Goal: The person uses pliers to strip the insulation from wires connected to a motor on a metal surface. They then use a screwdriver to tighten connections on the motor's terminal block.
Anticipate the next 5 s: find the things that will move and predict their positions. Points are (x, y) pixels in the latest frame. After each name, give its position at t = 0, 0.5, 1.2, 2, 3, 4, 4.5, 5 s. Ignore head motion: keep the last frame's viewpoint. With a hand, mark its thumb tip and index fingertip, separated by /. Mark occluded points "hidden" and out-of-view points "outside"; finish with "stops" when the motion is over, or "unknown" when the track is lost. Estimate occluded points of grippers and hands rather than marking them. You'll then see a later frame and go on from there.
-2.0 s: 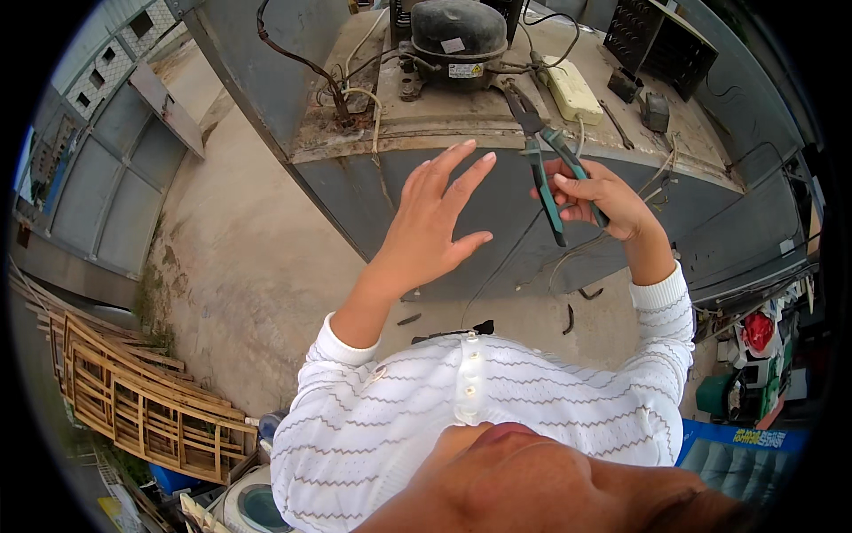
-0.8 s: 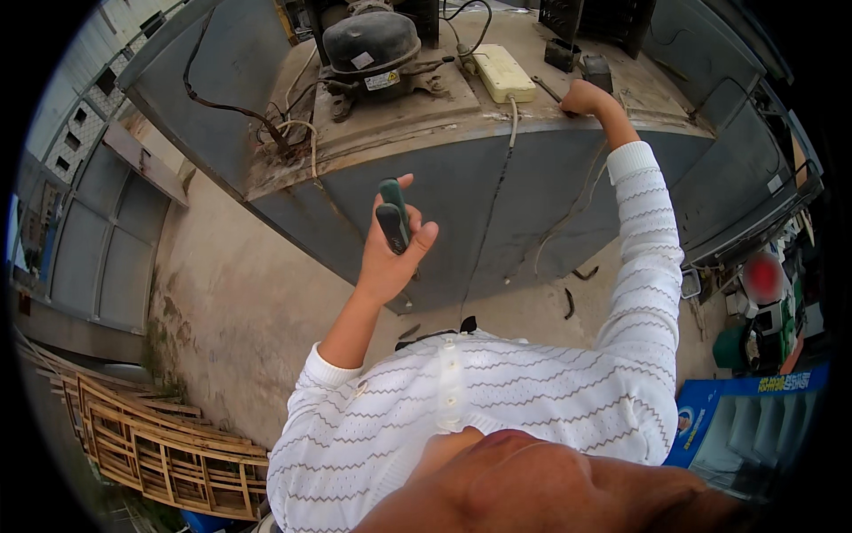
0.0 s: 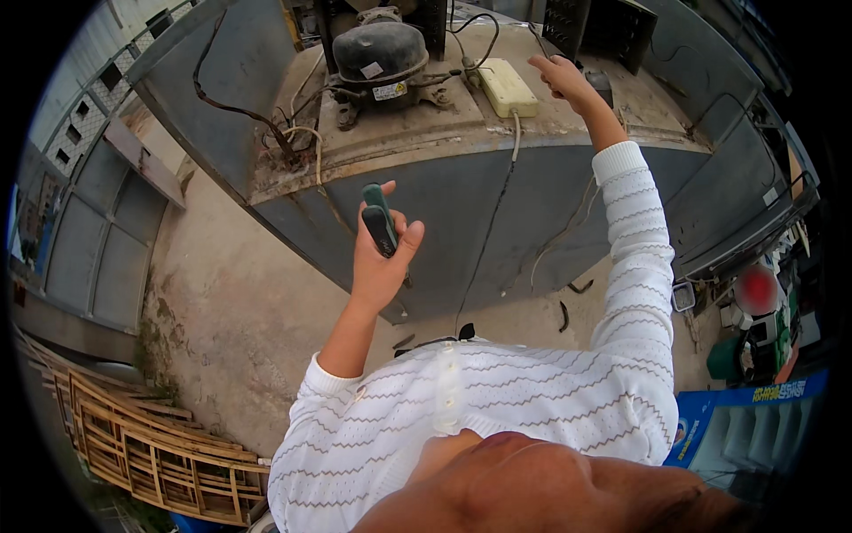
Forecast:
green-handled pliers: (378, 220) (371, 214) (369, 201) (369, 211) (388, 139) (435, 36) (434, 46) (437, 49)
metal open-end wrench: (542, 48) (505, 34) (546, 12) hidden (569, 103) (569, 285) (566, 293) (556, 289)
soldering iron with olive handle: (471, 72) (471, 72) (471, 72) (474, 69) (514, 50) (514, 50) (514, 50) hidden
black power cord: (493, 27) (493, 13) (513, 5) (477, 31) (477, 31) (477, 31) (477, 31) hidden
left hand: (421, 223)/(392, 189) (414, 212)/(382, 182) (409, 198)/(377, 173) (411, 205)/(378, 179) (413, 123)/(405, 101) outside (448, 9)/outside (444, 7)/outside
right hand: (531, 64)/(536, 75) (493, 43)/(491, 61) (549, 23)/(557, 20) (480, 88)/(478, 63) (529, 93)/(534, 129) (551, 270)/(530, 286) (554, 278)/(533, 291) (543, 276)/(523, 291)

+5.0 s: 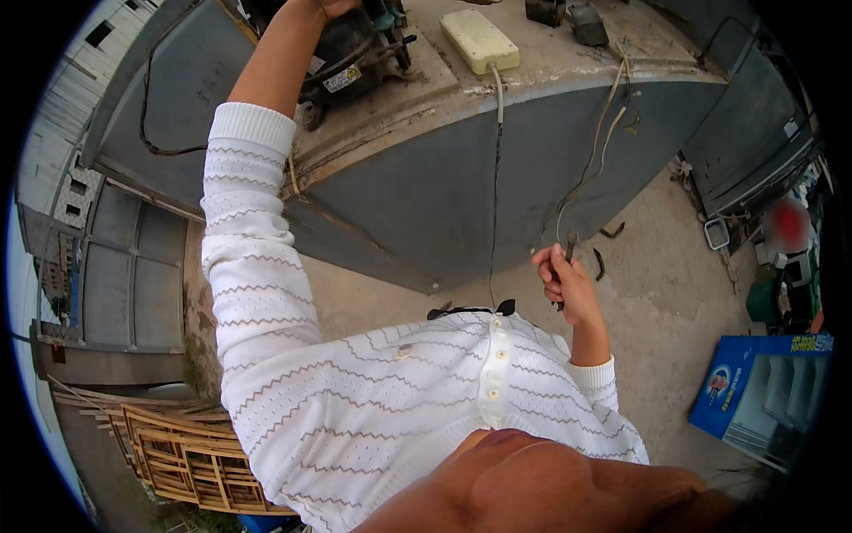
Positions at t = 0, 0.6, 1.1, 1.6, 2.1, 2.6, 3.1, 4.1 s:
green-handled pliers: (389, 19) (390, 21) (394, 32) stops
metal open-end wrench: (564, 268) (560, 268) (488, 176) (478, 172) (459, 161) (417, 107) (400, 98) (476, 61)
right hand: (556, 244)/(537, 263) (560, 247)/(546, 244) (504, 190)/(482, 192) (494, 178)/(469, 185) (465, 170)/(448, 174) (416, 111)/(406, 124) (396, 104)/(386, 114) (495, 55)/(495, 69)

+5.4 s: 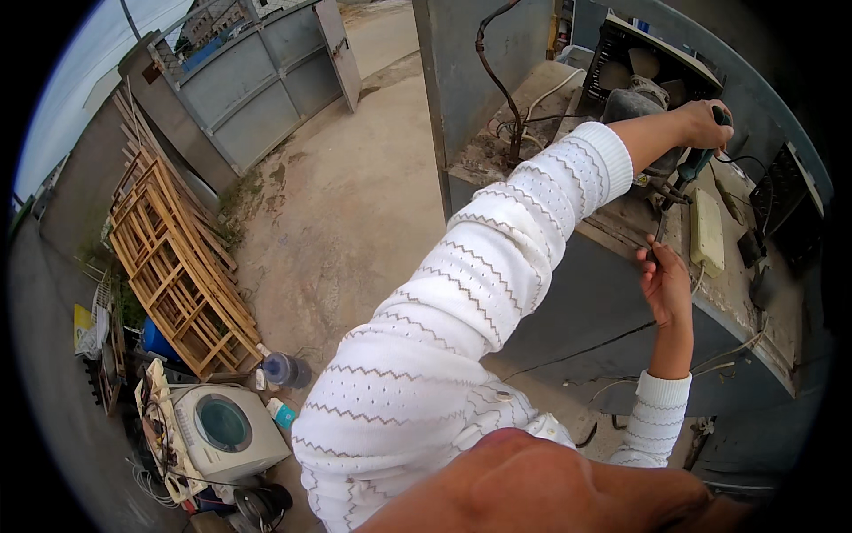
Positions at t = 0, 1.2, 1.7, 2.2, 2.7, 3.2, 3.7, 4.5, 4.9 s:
green-handled pliers: (698, 157) (684, 167) (681, 168) (682, 172) (680, 172) (682, 174) (684, 181) (676, 176) (676, 176)
metal open-end wrench: (658, 232) (696, 241) (675, 255) (656, 239) (657, 238) (681, 247) (724, 246) (657, 240) (661, 245)
right hand: (661, 243)/(650, 237) (711, 258)/(705, 265) (669, 274)/(657, 275) (648, 255)/(636, 259) (651, 251)/(640, 257) (692, 259)/(679, 265) (734, 260)/(722, 268) (655, 253)/(643, 257) (661, 258)/(650, 260)

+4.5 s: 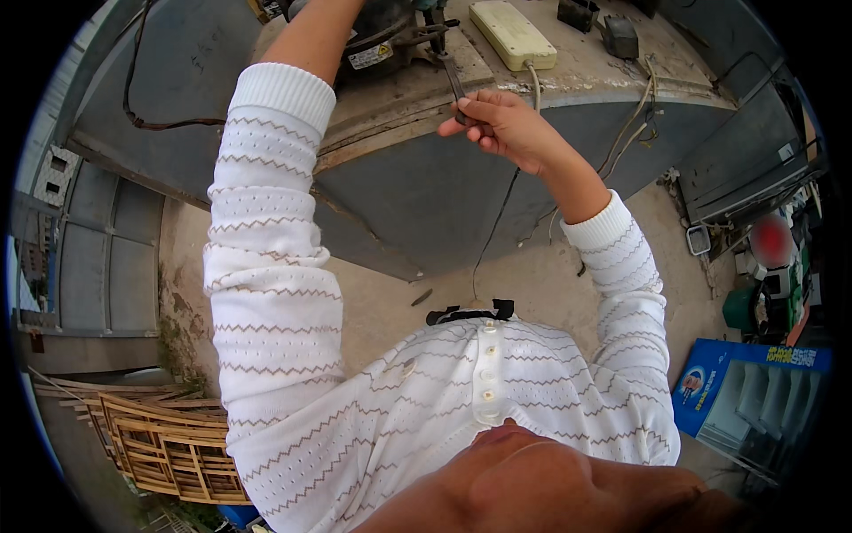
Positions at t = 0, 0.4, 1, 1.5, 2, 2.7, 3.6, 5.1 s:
green-handled pliers: (431, 13) (431, 14) (431, 15) (431, 17) (444, 28) (436, 28) (437, 27) (448, 18)
metal open-end wrench: (455, 85) (464, 86) (454, 86) (487, 63) (522, 49) (473, 84) (492, 61) (487, 28)
right hand: (463, 99)/(454, 112) (473, 97)/(465, 109) (458, 97)/(450, 108) (513, 64)/(501, 77) (545, 56)/(536, 68) (489, 95)/(479, 105) (516, 58)/(504, 71) (490, 13)/(491, 15)

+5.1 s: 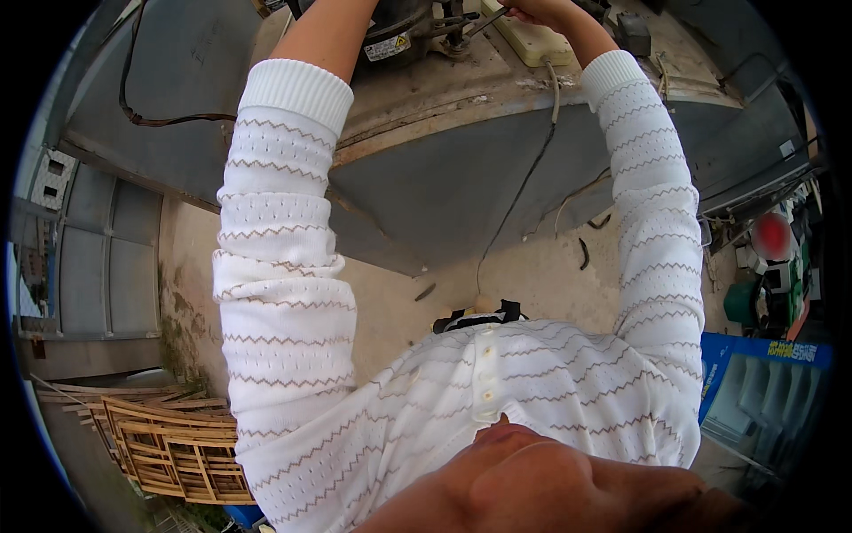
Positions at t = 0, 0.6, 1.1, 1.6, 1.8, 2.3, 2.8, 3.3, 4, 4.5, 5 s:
green-handled pliers: (451, 13) (423, 7) (438, 8) stops
metal open-end wrench: (486, 23) (451, 2) (504, 70) (473, 80) (455, 81) (489, 67) (475, 17) (486, 36) (483, 85) (428, 82) (445, 81)
right hand: (488, 7)/(489, 9) outside (520, 74)/(514, 89) (480, 89)/(473, 105) (452, 91)/(445, 108) (501, 72)/(491, 82) outside (508, 30)/(511, 46) (493, 96)/(482, 112) (414, 93)/(404, 103) (438, 95)/(425, 103)

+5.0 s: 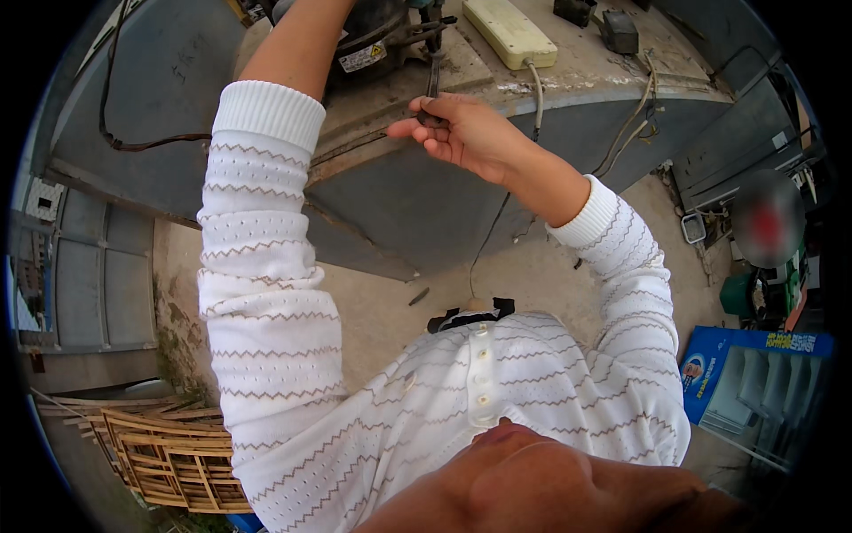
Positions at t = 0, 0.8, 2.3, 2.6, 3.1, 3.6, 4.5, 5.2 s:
green-handled pliers: (429, 13) (438, 8) outside (369, 44) (318, 183) (323, 202) stops
metal open-end wrench: (433, 87) (486, 33) hidden (574, 55) stops
left hand: outside outside outside outside (227, 167)/(237, 144) (234, 186)/(242, 164) (240, 185)/(246, 166) (245, 187)/(254, 165)
right hand: (427, 101)/(413, 109) (495, 20)/(506, 28) (527, 29)/(524, 19) (428, 47)/(443, 45) (432, 51)/(438, 47) (439, 50)/(432, 47) (440, 45)/(433, 33) (437, 48)/(437, 41)

